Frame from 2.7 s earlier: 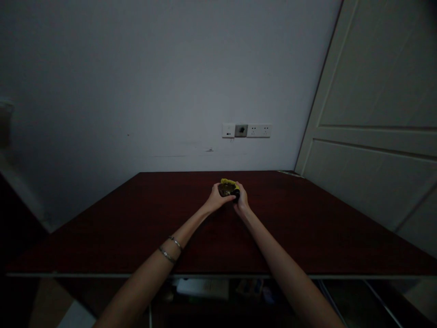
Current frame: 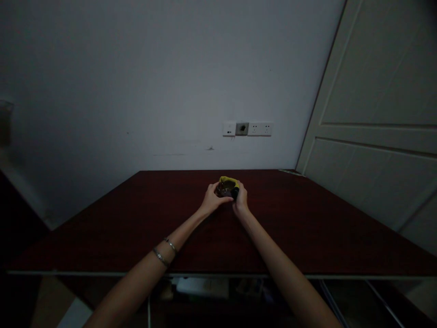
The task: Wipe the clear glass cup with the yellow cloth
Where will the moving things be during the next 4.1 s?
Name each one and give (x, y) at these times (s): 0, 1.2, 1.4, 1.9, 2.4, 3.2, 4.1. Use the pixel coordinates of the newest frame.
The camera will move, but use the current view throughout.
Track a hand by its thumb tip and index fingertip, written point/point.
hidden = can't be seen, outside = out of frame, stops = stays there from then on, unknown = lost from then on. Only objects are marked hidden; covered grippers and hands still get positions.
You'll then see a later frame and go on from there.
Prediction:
clear glass cup: (225, 190) (223, 188) (219, 186) (205, 179) (207, 180) (240, 187) (268, 196)
yellow cloth with gray backing: (232, 182) (231, 183) (229, 183) (213, 196) (215, 204) stops
left hand: (232, 200)/(223, 183) (228, 196)/(221, 183) (224, 192)/(218, 181) (210, 182)/(204, 175) (210, 183)/(206, 176) (242, 195)/(240, 182) (273, 206)/(266, 193)
right hand: (238, 182)/(232, 180) (236, 183)/(230, 182) (236, 182)/(230, 182) (219, 200)/(214, 195) (221, 200)/(218, 191) (247, 196)/(245, 184) (276, 205)/(272, 193)

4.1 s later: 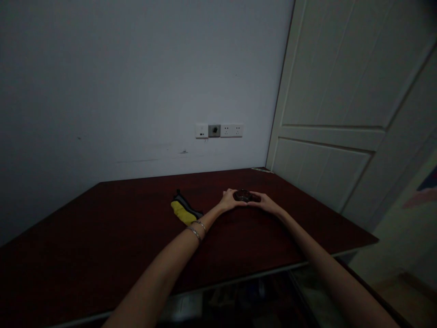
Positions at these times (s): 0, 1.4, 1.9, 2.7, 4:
left hand: (247, 205)/(240, 193) (249, 207)/(241, 195) (243, 203)/(230, 186) (165, 199)/(165, 197) (170, 205)/(170, 204)
right hand: (249, 205)/(246, 193) (250, 205)/(246, 194) (254, 196)/(255, 184) (209, 197)/(204, 193) (209, 204)/(205, 199)

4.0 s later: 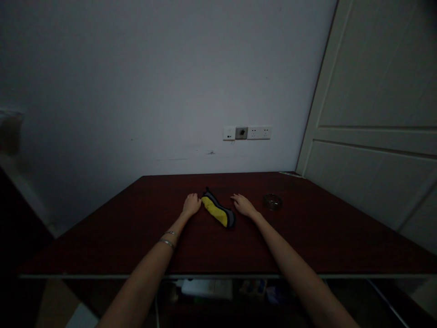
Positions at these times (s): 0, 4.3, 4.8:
left hand: (200, 199)/(199, 198) (260, 202)/(259, 193) (273, 207)/(263, 197)

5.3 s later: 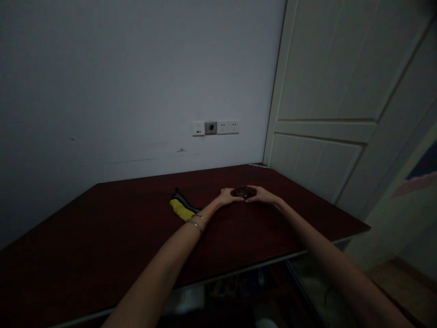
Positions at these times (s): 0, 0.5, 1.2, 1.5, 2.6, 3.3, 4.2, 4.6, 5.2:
clear glass cup: (242, 193) (239, 190) (158, 190) (140, 206) (140, 210) stops
yellow cloth with gray backing: (184, 208) (184, 208) (184, 208) (184, 208) (184, 208) (176, 208) (194, 199) (170, 214) (133, 237)
left hand: (243, 200)/(238, 194) (239, 196)/(238, 190) (156, 198)/(163, 189) (136, 215)/(144, 205) (136, 219)/(145, 206) (151, 198)/(155, 189) (180, 218)/(186, 215) (145, 210)/(153, 206) (108, 252)/(121, 246)
right hand: (247, 201)/(244, 186) (242, 198)/(241, 187) (162, 198)/(166, 187) (142, 215)/(148, 202) (146, 220)/(150, 207) (194, 225)/(188, 222) (209, 191)/(201, 184) (194, 208)/(187, 200) (165, 231)/(156, 230)

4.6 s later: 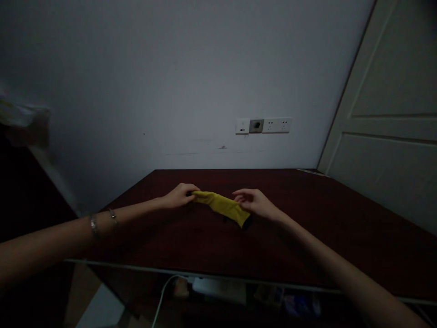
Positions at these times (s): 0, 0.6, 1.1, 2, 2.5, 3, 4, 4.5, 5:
yellow cloth with gray backing: (222, 206) (190, 218) (192, 218) (205, 198) (212, 206) (205, 217) (207, 215) (200, 213) (192, 203)
left hand: (196, 197)/(202, 195) (168, 224)/(176, 222) (169, 219)/(170, 216) (179, 194)/(180, 194) (190, 186)/(197, 183) (182, 216)/(187, 215) (188, 216)/(184, 211) (174, 218)/(174, 214) (172, 208)/(172, 201)
right hand: (240, 205)/(232, 195) (210, 219)/(203, 216) (215, 215)/(215, 215) (225, 190)/(225, 189) (226, 198)/(225, 197) (223, 218)/(220, 216) (230, 214)/(232, 210) (223, 211)/(221, 208) (216, 195)/(212, 193)

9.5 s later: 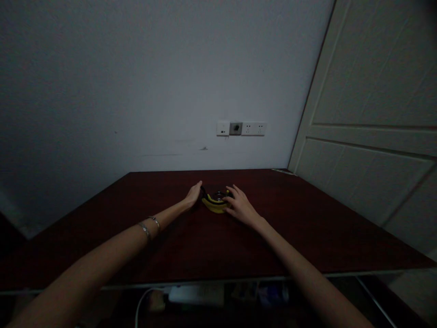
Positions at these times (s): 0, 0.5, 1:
yellow cloth with gray backing: (214, 206) (214, 206) (222, 187)
left hand: (202, 181)/(203, 188) (201, 180)/(203, 185) (213, 159)/(215, 160)
right hand: (227, 209)/(223, 200) (227, 208)/(223, 203) (227, 185)/(230, 183)

